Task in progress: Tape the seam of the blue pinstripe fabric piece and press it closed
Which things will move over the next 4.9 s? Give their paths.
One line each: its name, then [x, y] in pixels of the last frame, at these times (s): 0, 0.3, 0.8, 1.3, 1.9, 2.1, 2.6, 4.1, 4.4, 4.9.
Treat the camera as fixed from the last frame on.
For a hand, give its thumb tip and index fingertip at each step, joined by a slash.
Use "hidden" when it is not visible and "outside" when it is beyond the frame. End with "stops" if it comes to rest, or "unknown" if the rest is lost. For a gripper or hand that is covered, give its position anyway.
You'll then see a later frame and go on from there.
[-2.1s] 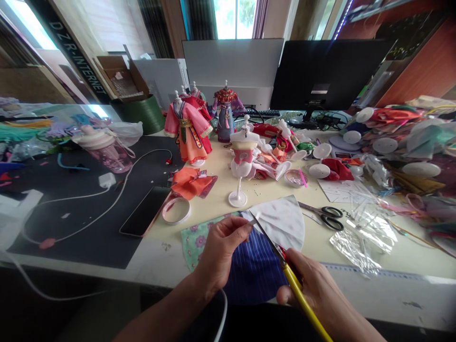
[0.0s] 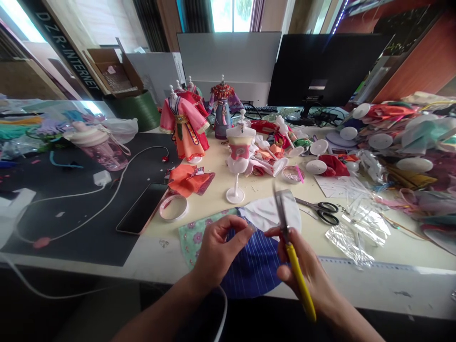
scissors with yellow and red handles: [289, 243] [278, 254] [277, 259] [276, 259] [277, 260] [276, 260] [279, 259] [291, 264] [294, 264] [296, 265]
small strip of white tape: [252, 229] [241, 217] [242, 219] [243, 220] [242, 219] [242, 219] [241, 222] [247, 244] stops
left hand: [251, 227]/[249, 232] [238, 217]/[235, 219] [239, 218]/[237, 222] [241, 219]/[239, 223] [241, 220]/[240, 222] [241, 220]/[240, 222] [238, 223]/[236, 229] [244, 238]/[259, 222] [245, 236]/[253, 218] [242, 229]/[241, 203]
right hand: [270, 262]/[270, 236] [262, 276]/[277, 247] [264, 274]/[280, 260] [262, 276]/[277, 256] [259, 278]/[279, 262] [260, 276]/[279, 265] [267, 272]/[284, 259] [289, 284]/[295, 258] [293, 276]/[301, 257] [302, 273]/[308, 256]

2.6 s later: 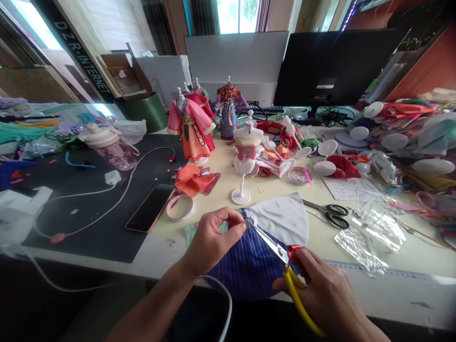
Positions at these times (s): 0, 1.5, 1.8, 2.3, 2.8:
scissors with yellow and red handles: [286, 261] [298, 267] [302, 267] [304, 268] [299, 263]
small strip of white tape: [248, 223] [253, 245] [255, 244] [256, 245] [257, 247]
left hand: [244, 224]/[243, 230] [250, 239]/[266, 223] [251, 237]/[260, 220] [249, 230]/[247, 204] [250, 232]/[235, 196]
right hand: [274, 275]/[291, 262] [296, 288]/[302, 262] [301, 279]/[309, 260] [310, 277]/[317, 260] [303, 268]/[312, 254]

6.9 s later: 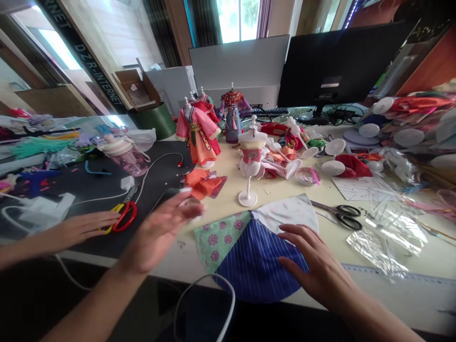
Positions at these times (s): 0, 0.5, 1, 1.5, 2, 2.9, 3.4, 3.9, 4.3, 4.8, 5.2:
small strip of white tape: hidden [277, 209] [280, 216] [278, 215] [284, 215] hidden hidden hidden hidden hidden [268, 205]
right hand: [283, 254]/[278, 237] [283, 214]/[278, 210] [291, 211]/[284, 211] [296, 207]/[292, 204] [295, 212]/[287, 215] [311, 170]/[316, 174] [311, 169]/[312, 176] [310, 172]/[309, 176] [309, 171]/[307, 175] [309, 173]/[303, 172] [276, 204]/[271, 207]

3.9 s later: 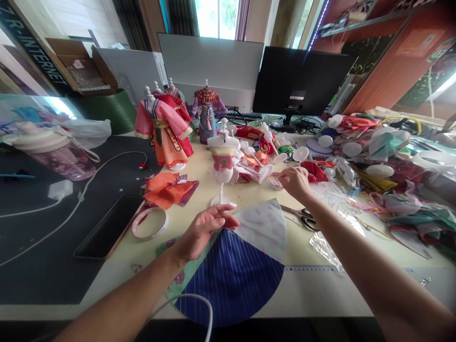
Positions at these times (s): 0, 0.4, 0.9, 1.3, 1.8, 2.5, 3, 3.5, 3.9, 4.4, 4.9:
left hand: [225, 220]/[234, 208] [225, 220]/[235, 208] [226, 221]/[236, 210] [229, 228]/[240, 217] [223, 217]/[226, 201] [225, 245]/[227, 226] [222, 247]/[218, 227] [215, 245]/[215, 238] [214, 249]/[216, 241] [229, 258]/[232, 243] [235, 249]/[235, 237]
right hand: [280, 177]/[280, 181] [280, 176]/[278, 180] [280, 179]/[274, 178] [248, 214]/[243, 217] [258, 222]/[257, 220] [257, 265]/[258, 233] [264, 248]/[265, 222] [268, 230]/[260, 213] [270, 211]/[265, 193] [268, 220]/[266, 200] [265, 255]/[259, 240]

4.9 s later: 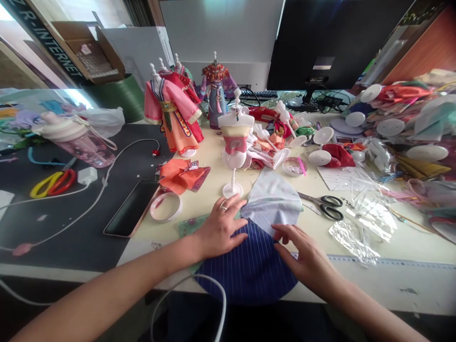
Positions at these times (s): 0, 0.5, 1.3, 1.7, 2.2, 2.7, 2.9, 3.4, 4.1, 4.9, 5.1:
left hand: [247, 234]/[247, 223] [244, 220]/[247, 220] [244, 220]/[248, 220] [244, 220]/[248, 219] [244, 220]/[248, 220] [244, 220]/[247, 219] [244, 220]/[248, 218] [245, 222]/[249, 219] stops
right hand: [280, 242]/[273, 227] [261, 228]/[257, 223] [260, 226]/[256, 222] [260, 225]/[254, 222] [259, 226]/[254, 221] [259, 225]/[254, 221] [259, 225]/[254, 222] [260, 222]/[253, 222] [270, 226]/[261, 221] [260, 224]/[252, 225] [259, 222]/[250, 221]

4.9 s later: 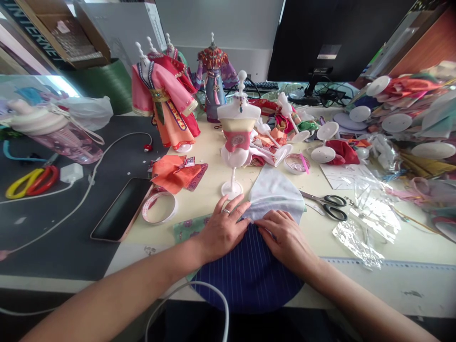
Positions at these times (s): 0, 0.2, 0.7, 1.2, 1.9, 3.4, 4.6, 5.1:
left hand: [245, 226]/[250, 221] [246, 226]/[250, 220] [245, 225]/[250, 219] [245, 226]/[250, 218] [249, 239]/[254, 228] [248, 239]/[254, 229] [253, 218]/[251, 221] [250, 207]/[251, 211]
right hand: [261, 226]/[252, 227] [261, 225]/[250, 223] [258, 219]/[254, 220] [254, 219]/[253, 223] [258, 218]/[254, 224] [260, 203]/[259, 208] [264, 243]/[258, 249] [265, 246]/[259, 252]

